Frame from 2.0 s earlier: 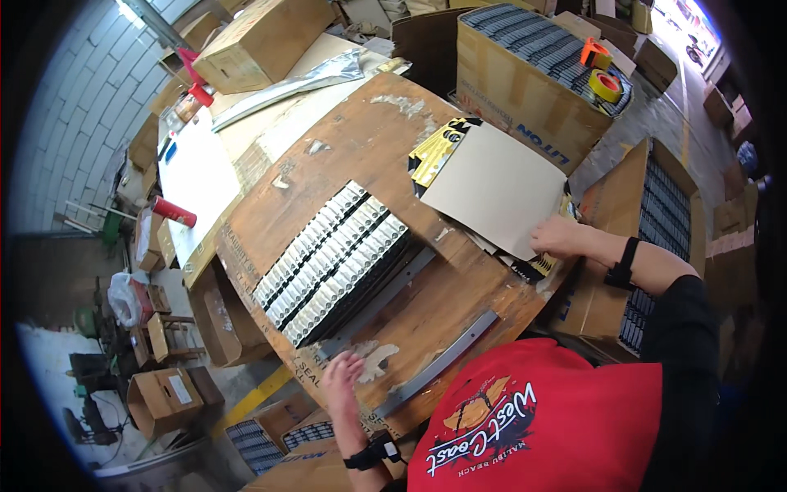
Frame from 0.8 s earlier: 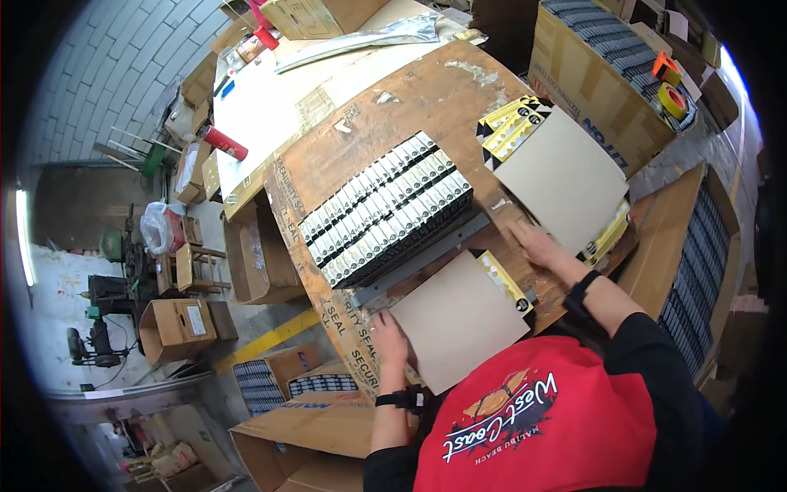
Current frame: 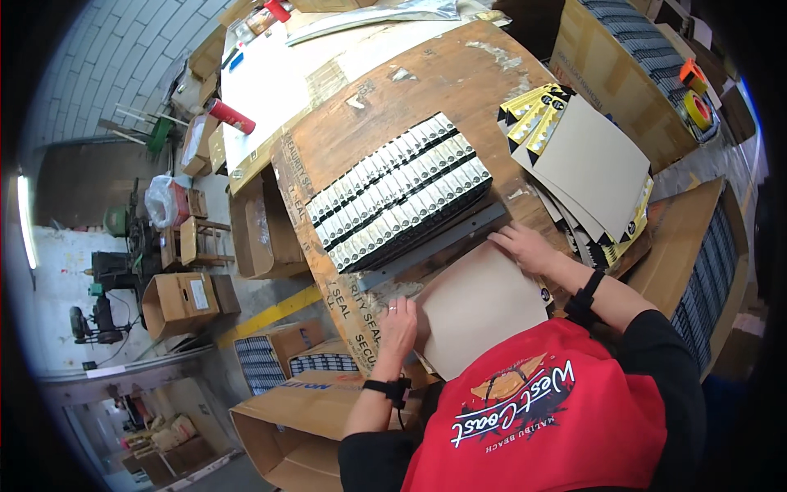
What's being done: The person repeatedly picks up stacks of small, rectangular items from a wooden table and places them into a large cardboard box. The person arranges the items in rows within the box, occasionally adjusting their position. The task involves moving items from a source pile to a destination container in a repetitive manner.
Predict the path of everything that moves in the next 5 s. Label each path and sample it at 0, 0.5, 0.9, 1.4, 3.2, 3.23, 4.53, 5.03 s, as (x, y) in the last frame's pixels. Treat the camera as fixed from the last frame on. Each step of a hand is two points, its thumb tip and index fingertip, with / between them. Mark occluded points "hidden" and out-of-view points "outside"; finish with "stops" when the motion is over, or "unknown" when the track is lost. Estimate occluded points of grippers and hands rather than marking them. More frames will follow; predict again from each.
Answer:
grey cardboard tray blank with yellow-black flaps: (477, 307) (470, 297) (457, 290) (459, 271) (466, 278) stops
stack of small black-and-yellow packs: hidden hidden hidden hidden (378, 404) (375, 407) (410, 281) (417, 282)
left hand: (410, 314)/(409, 309) (409, 282)/(407, 274) (434, 352)/(435, 340) (435, 332)/(436, 326) (382, 402)/(380, 403) (379, 406)/(377, 406) (384, 296)/(384, 294) (329, 282)/(328, 274)
right hand: (507, 253)/(496, 239) (483, 240)/(483, 232) (482, 232)/(481, 222) (526, 283)/(528, 277) (372, 387)/(371, 378) (368, 391)/(368, 382) (441, 273)/(438, 265) (456, 255)/(465, 253)

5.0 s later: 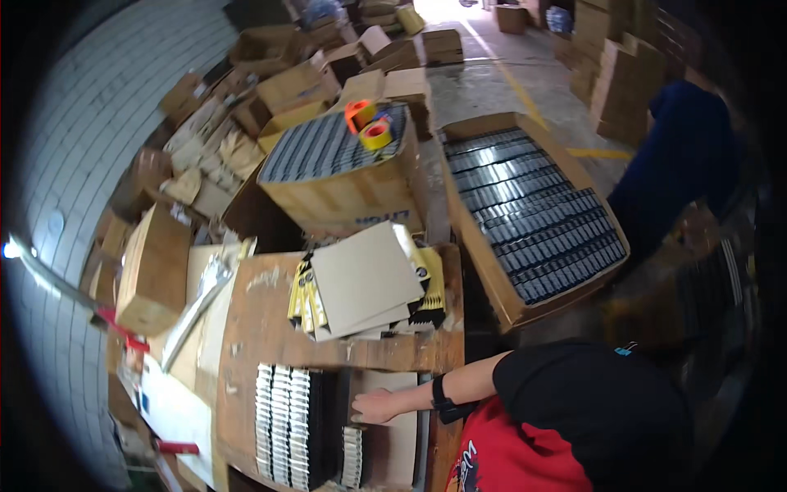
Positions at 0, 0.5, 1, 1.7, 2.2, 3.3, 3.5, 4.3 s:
stack of small black-and-yellow packs: (516, 209) (516, 209) (551, 212) (551, 175) (384, 390) (353, 400) stops
stack of small black-and-yellow packs: hidden hidden hidden hidden hidden (509, 231) (509, 231) (509, 208)
left hand: outside (408, 333)/(402, 324) (536, 218)/(527, 222) (521, 192)/(505, 188) (377, 422)/(367, 414) (423, 311)/(420, 305) (479, 239)/(474, 235) (487, 213)/(468, 206)
right hand: (357, 420)/(366, 411) (562, 209)/(560, 206) (576, 210)/(573, 210) (573, 162)/(572, 153) (410, 370)/(395, 355) (517, 231)/(518, 225) (536, 216)/(547, 218) (533, 208)/(540, 203)

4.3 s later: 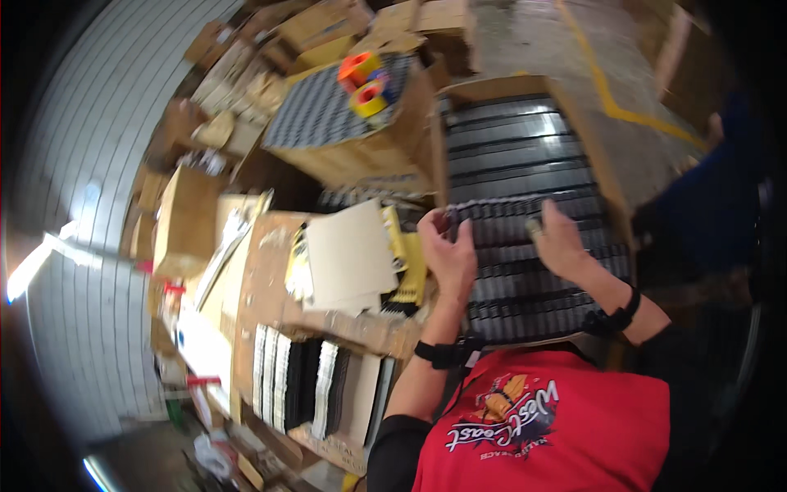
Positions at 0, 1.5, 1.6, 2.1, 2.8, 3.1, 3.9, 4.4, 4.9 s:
stack of small black-and-yellow packs: (494, 221) (339, 413) stops
stack of small black-and-yellow packs: hidden hidden hidden outside (435, 472) (431, 478) (290, 484) (357, 371) (344, 370)
left hand: (464, 224)/(443, 213) outside outside outside (448, 471)/(449, 473) (441, 475)/(442, 477) outside (355, 393)/(360, 396) (319, 460)/(330, 458)
right hand: (529, 224)/(542, 216) (355, 371)/(353, 364) (351, 370)/(348, 364) outside (428, 462)/(425, 457) (421, 473)/(413, 470) (299, 470)/(280, 457) (366, 354)/(362, 344) (348, 335)/(342, 321)

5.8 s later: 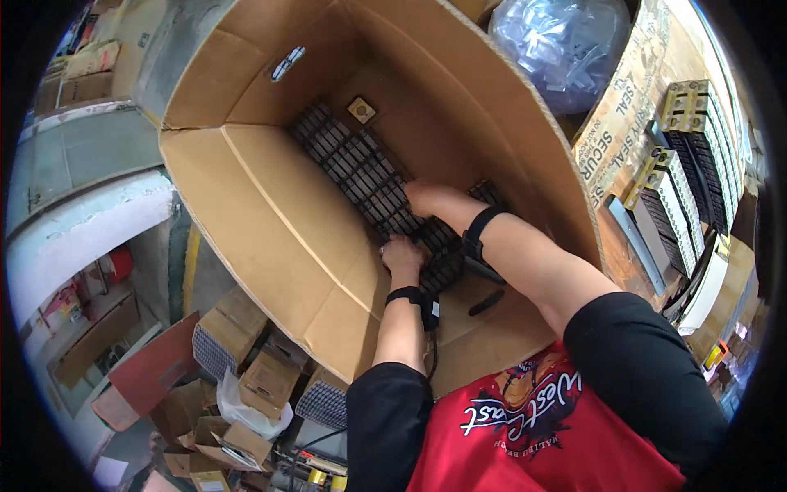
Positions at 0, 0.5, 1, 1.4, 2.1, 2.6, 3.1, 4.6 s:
stack of small black-and-yellow packs: (439, 269) (429, 272) (423, 281) (446, 264) (450, 270) (448, 252) (328, 155) (647, 214)
left hand: (417, 245)/(401, 244) (389, 244)/(394, 249) (391, 260)/(392, 267) (423, 281)/(422, 279) (435, 256)/(423, 271) (427, 256)/(422, 263) (239, 238)/(264, 190) (613, 135)/(602, 127)
right hand: (417, 210)/(413, 201) (410, 255)/(411, 248) (400, 267)/(404, 255) (443, 237)/(442, 226) (456, 253)/(463, 242) (460, 230)/(462, 230) (414, 106)/(438, 19) (653, 222)/(639, 226)

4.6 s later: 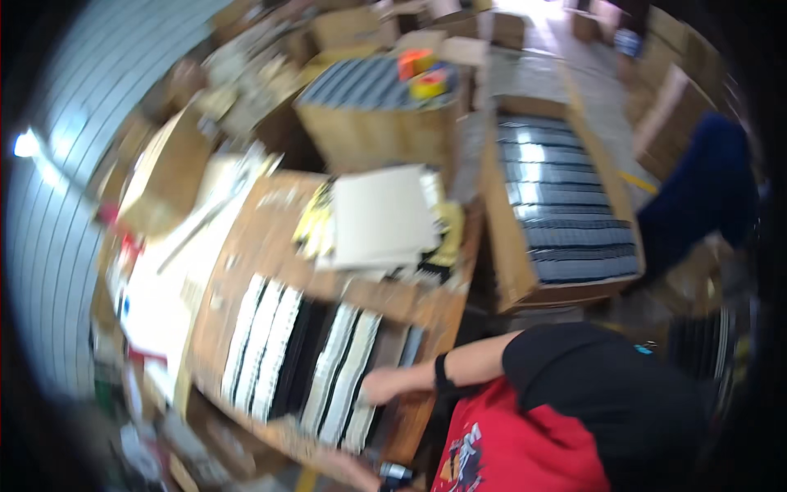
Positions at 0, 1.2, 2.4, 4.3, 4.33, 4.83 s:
stack of small black-and-yellow packs: (578, 240) (594, 251) (398, 338) (384, 346) stops
left hand: (327, 435)/(327, 434) (587, 242)/(576, 238) (385, 370)/(369, 366) (412, 352)/(395, 324) (410, 351)/(395, 324) (398, 350)/(388, 324)
right hand: (361, 405)/(376, 395) (616, 241)/(616, 241) (418, 314)/(413, 295) (432, 321)/(416, 303) (431, 319)/(419, 300) (411, 319)/(415, 309)

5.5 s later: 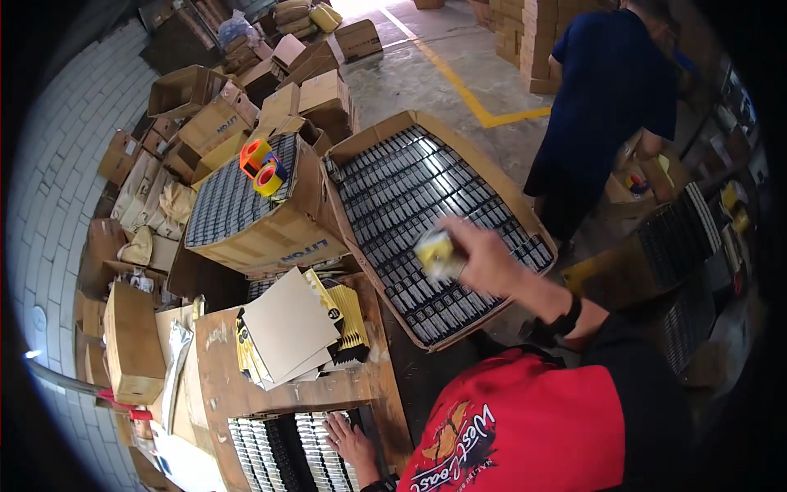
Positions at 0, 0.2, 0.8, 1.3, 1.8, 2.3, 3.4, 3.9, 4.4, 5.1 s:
grey cardboard tray blank with yellow-black flaps: (330, 451) (330, 451) (330, 451) (330, 451) (330, 451) (347, 453) (264, 467) stops
grey cardboard tray blank with yellow-black flaps: (289, 323) (289, 323) (289, 323) (289, 323) (289, 323) (289, 323) (280, 313) (267, 317) (320, 366) (376, 445)
stack of small black-and-yellow packs: (316, 472) (316, 472) (316, 472) (316, 472) (316, 472) (332, 481) outside stops
stack of small black-and-yellow packs: (305, 430) (305, 430) (305, 430) (305, 430) (305, 430) (319, 424) (225, 442) stops
stack of small black-and-yellow packs: (333, 472) (333, 472) (333, 472) (333, 472) (333, 472) (353, 483) outside stops
stack of small black-and-yellow packs: (320, 430) (320, 430) (320, 430) (320, 430) (320, 430) (342, 423) (238, 445) stops
stack of small black-and-yellow packs: (350, 478) (350, 478) (350, 478) (350, 478) (350, 478) (378, 480) outside stops
stack of small black-and-yellow packs: (338, 430) (338, 430) (338, 430) (338, 430) (338, 430) (362, 425) (255, 445) stops
small bunch of black-and-yellow packs: (439, 253) (467, 231) (456, 234) (476, 253) hidden hidden hidden hidden hidden hidden
left hand: (357, 428)/(336, 416) (356, 428)/(335, 415) (356, 430)/(335, 417) (360, 429)/(337, 415) (334, 454)/(309, 454) outside outside outside (301, 437)/(305, 428) (370, 478)/(354, 476)
right hand: (439, 270)/(436, 235) (480, 226)/(467, 203) (466, 241)/(447, 227) (490, 257)/(455, 227) (448, 266)/(419, 252) (339, 410)/(330, 403) (278, 356)/(272, 356) (238, 325)/(236, 326) (261, 338)/(261, 336) (354, 403)/(339, 403)

